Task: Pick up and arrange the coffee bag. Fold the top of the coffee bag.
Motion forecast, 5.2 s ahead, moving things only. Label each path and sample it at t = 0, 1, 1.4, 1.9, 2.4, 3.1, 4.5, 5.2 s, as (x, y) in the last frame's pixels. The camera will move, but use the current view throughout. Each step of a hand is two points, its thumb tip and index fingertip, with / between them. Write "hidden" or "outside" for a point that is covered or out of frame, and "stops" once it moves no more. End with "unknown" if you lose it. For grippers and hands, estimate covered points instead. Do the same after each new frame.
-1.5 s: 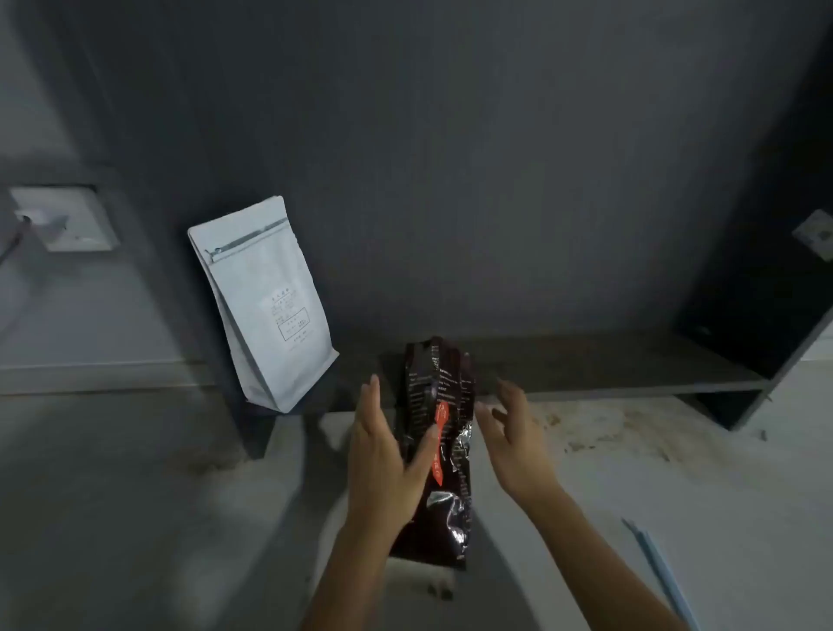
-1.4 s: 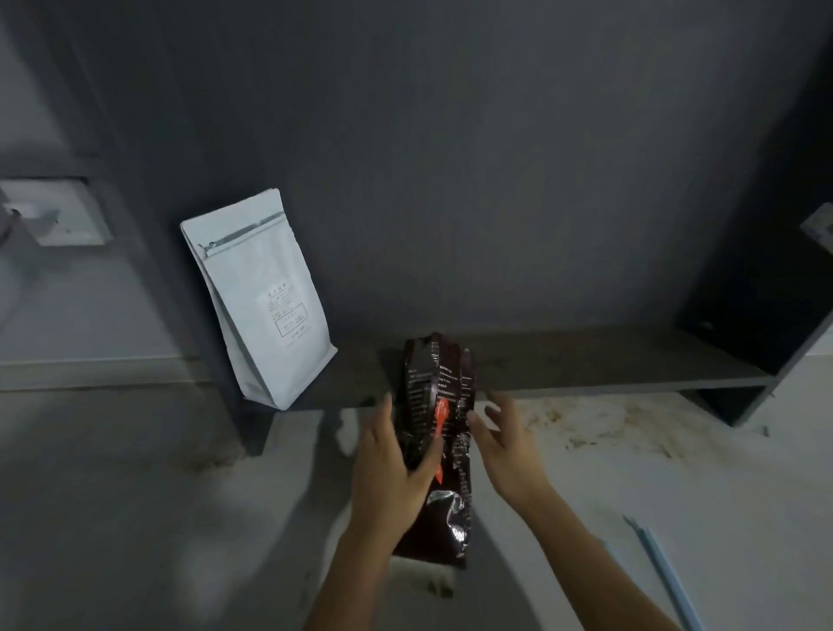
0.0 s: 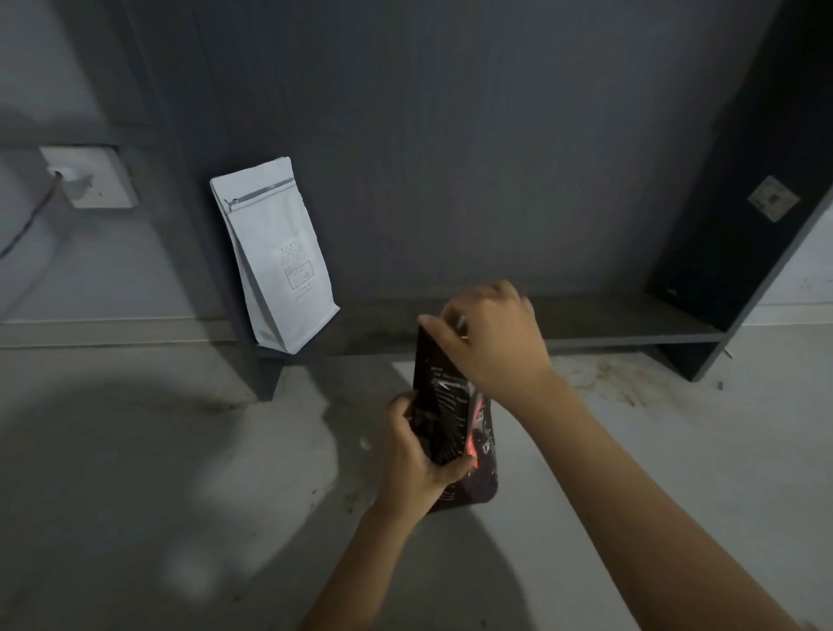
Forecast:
dark brown coffee bag: (456, 419) (451, 411) (475, 401) (480, 418) (474, 399) (484, 409) (493, 421) (474, 446)
left hand: (479, 447)/(421, 388) (450, 475)/(441, 433) (495, 471)/(433, 380) (492, 471)/(471, 420) (502, 461)/(429, 406) (476, 451)/(444, 417) (493, 407)/(473, 366) (458, 391)/(462, 390)
right hand: (424, 314)/(450, 332) (494, 349)/(487, 339) (451, 356)/(466, 346) (449, 358)/(468, 356) (486, 363)/(463, 331) (475, 360)/(471, 343) (496, 413)/(499, 374) (493, 397)/(495, 383)

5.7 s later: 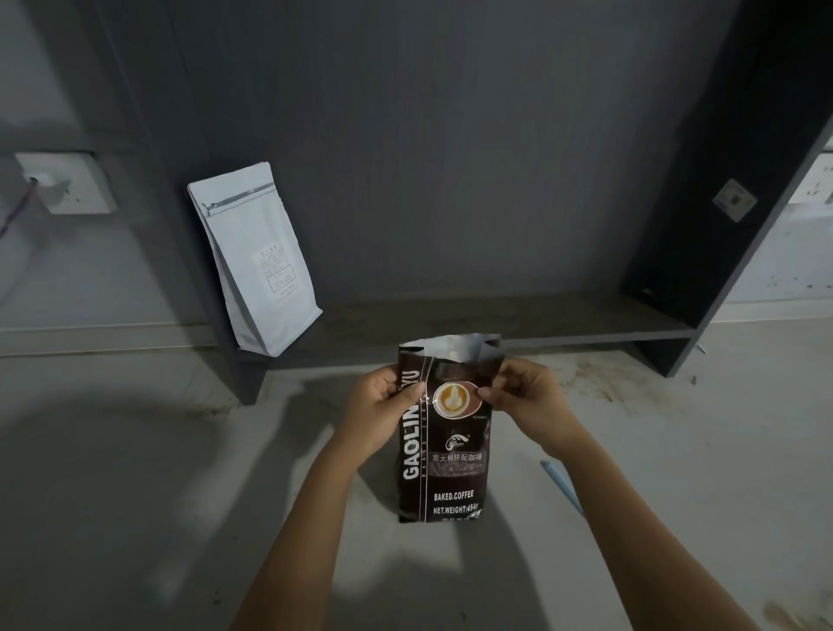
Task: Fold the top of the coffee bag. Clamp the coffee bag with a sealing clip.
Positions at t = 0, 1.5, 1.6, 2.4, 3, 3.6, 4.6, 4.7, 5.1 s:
dark brown coffee bag: (446, 429) (452, 436) (451, 437) (450, 455) (448, 464) (447, 465) (439, 459) (441, 462) (438, 456)
light blue sealing clip: (562, 485) (562, 485) (562, 485) (562, 485) (562, 485) (562, 485) (562, 485) (562, 485) (545, 453)
left hand: (422, 387)/(428, 383) (425, 430)/(413, 437) (421, 430)/(412, 441) (451, 415)/(431, 371) (436, 403)/(438, 406) (432, 401)/(439, 403) (414, 405)/(419, 399) (436, 422)/(431, 394) (430, 424)/(418, 409)
right hand: (481, 393)/(485, 391) (493, 382)/(484, 372) (491, 382)/(484, 372) (477, 404)/(474, 376) (470, 419)/(476, 416) (452, 404)/(448, 403) (472, 421)/(473, 411) (480, 418)/(492, 422) (537, 451)/(538, 426)

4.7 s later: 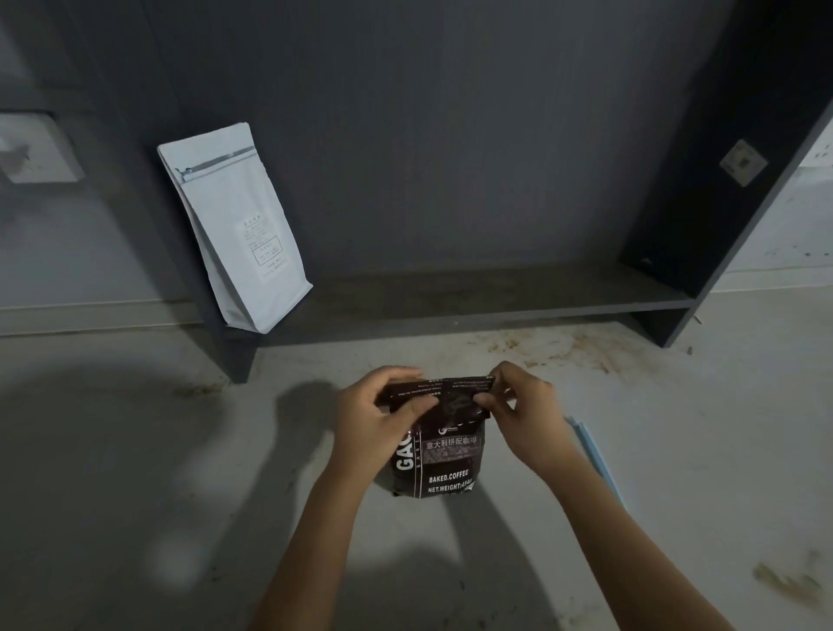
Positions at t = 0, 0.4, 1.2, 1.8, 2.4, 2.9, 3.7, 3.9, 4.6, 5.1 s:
light blue sealing clip: (595, 457) (567, 431) (527, 394) (469, 357) (430, 376) (413, 387) (396, 390) (396, 392) (395, 393) (430, 395)
left hand: (433, 398)/(427, 370) (427, 400)/(415, 385) (424, 395)/(413, 388) (425, 397)/(415, 387) (428, 401)/(419, 391) (423, 403)/(419, 389) (384, 392)/(391, 378) (386, 393)/(391, 386) (393, 385)/(397, 383) (410, 407)/(404, 391)
right hand: (478, 393)/(491, 397) (535, 425)/(536, 399) (530, 412)/(524, 408) (491, 377)/(484, 363) (458, 382)/(474, 342) (441, 380)/(459, 356) (401, 384)/(413, 372) (401, 384)/(414, 372) (401, 387)/(414, 376) (457, 408)/(460, 371)

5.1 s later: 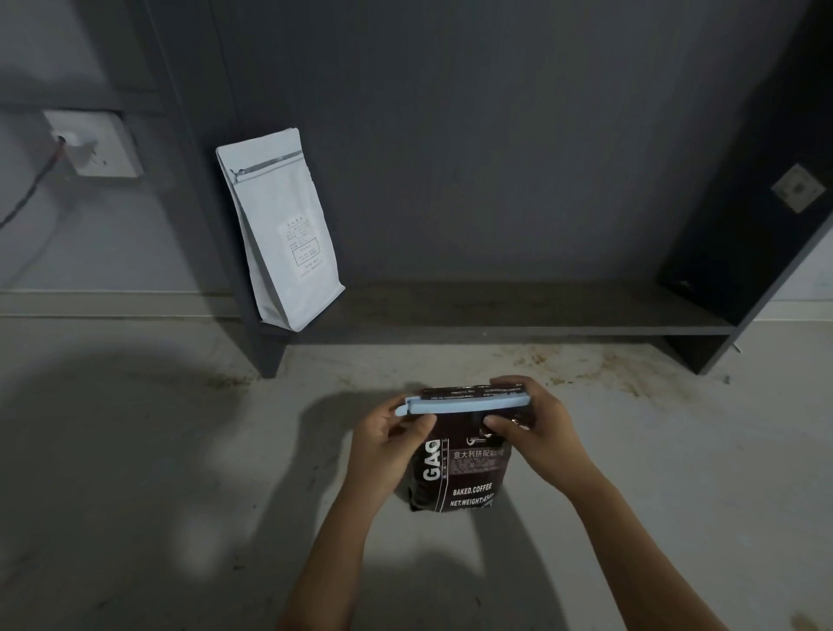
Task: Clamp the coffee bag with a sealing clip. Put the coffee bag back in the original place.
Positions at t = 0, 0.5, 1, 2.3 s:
dark brown coffee bag: (461, 451) (447, 448) (433, 423) (343, 254)
light blue sealing clip: (463, 405) (446, 400) (430, 382) (309, 217)
left hand: (438, 415)/(432, 399) (434, 432)/(430, 410) (420, 459)/(407, 403) (366, 282)/(342, 272)
right hand: (484, 420)/(490, 383) (464, 445)/(477, 398) (446, 459)/(453, 404) (365, 323)/(369, 269)

